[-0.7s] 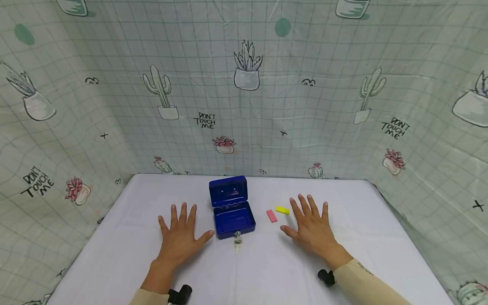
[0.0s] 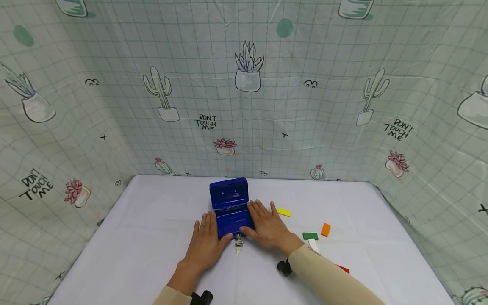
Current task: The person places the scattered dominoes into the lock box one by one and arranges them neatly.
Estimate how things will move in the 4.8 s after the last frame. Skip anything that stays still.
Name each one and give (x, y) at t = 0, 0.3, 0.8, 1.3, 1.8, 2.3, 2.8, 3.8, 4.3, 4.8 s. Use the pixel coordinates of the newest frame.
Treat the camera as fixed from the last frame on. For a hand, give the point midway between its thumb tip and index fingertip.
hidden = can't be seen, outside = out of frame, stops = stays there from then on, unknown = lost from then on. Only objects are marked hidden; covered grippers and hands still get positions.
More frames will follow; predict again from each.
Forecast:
pink domino: (272, 218) (272, 218) (272, 218) (272, 218) (272, 218) (272, 218) (274, 219) (254, 218) (227, 224) (223, 226)
right hand: (247, 214) (246, 219) (251, 229) unknown

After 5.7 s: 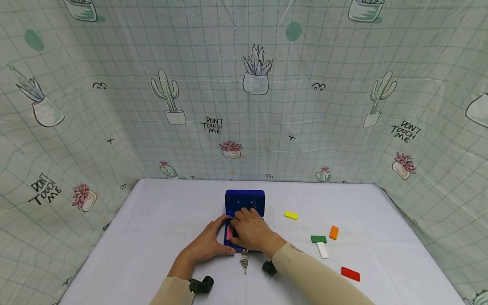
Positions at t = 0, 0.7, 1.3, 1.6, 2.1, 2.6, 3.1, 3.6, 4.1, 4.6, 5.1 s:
yellow domino: (291, 215) (291, 215) (291, 215) (291, 216) (287, 217) (287, 218) (283, 217) (275, 219) (259, 221) (246, 225) (240, 229)
right hand: (234, 230) (253, 224) (293, 214) (297, 220) (293, 216) (291, 217) (288, 217) (280, 219) (263, 221) (252, 224) (245, 227)

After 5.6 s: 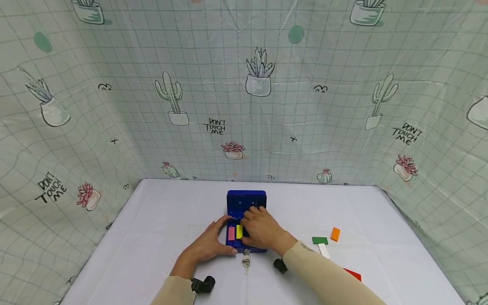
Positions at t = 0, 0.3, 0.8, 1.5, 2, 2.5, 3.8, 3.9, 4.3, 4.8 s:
right hand: (244, 230) (244, 232) (243, 232) (243, 232) (244, 229) (260, 225) (343, 268) (348, 272) (356, 285) (347, 278)

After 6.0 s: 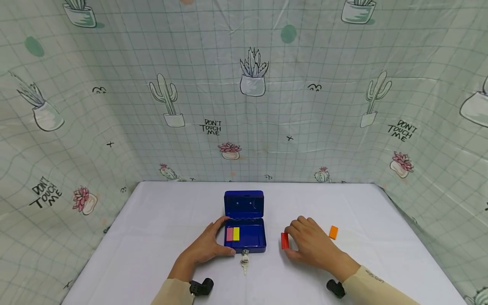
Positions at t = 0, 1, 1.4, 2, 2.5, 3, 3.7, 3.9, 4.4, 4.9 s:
red domino: (284, 241) (245, 229) (243, 232) stops
right hand: (287, 239) (248, 230) (247, 231) (247, 233) (246, 233) (246, 229) (266, 221) (280, 217) (320, 219) (336, 228)

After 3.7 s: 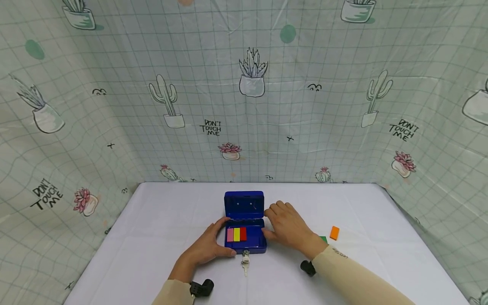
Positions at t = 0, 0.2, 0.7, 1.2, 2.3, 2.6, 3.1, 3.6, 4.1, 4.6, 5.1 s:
orange domino: (335, 233) (335, 233) (335, 233) (335, 233) (328, 226) (323, 225) (312, 223) (299, 222) (281, 222) (257, 225) (250, 230)
right hand: (266, 221) (280, 218) (321, 220) (337, 229) (331, 226) (326, 224) (316, 223) (303, 222) (286, 221) (262, 225) (255, 229)

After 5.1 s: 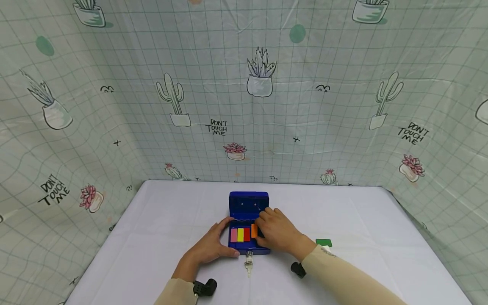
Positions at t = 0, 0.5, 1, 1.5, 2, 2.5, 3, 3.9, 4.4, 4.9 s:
white domino: hidden hidden hidden hidden hidden hidden hidden (325, 256) (319, 250) (303, 236)
right hand: (259, 230) (258, 233) (258, 233) (257, 233) (259, 230) (287, 226) (319, 237) (327, 256) (321, 248) (305, 235)

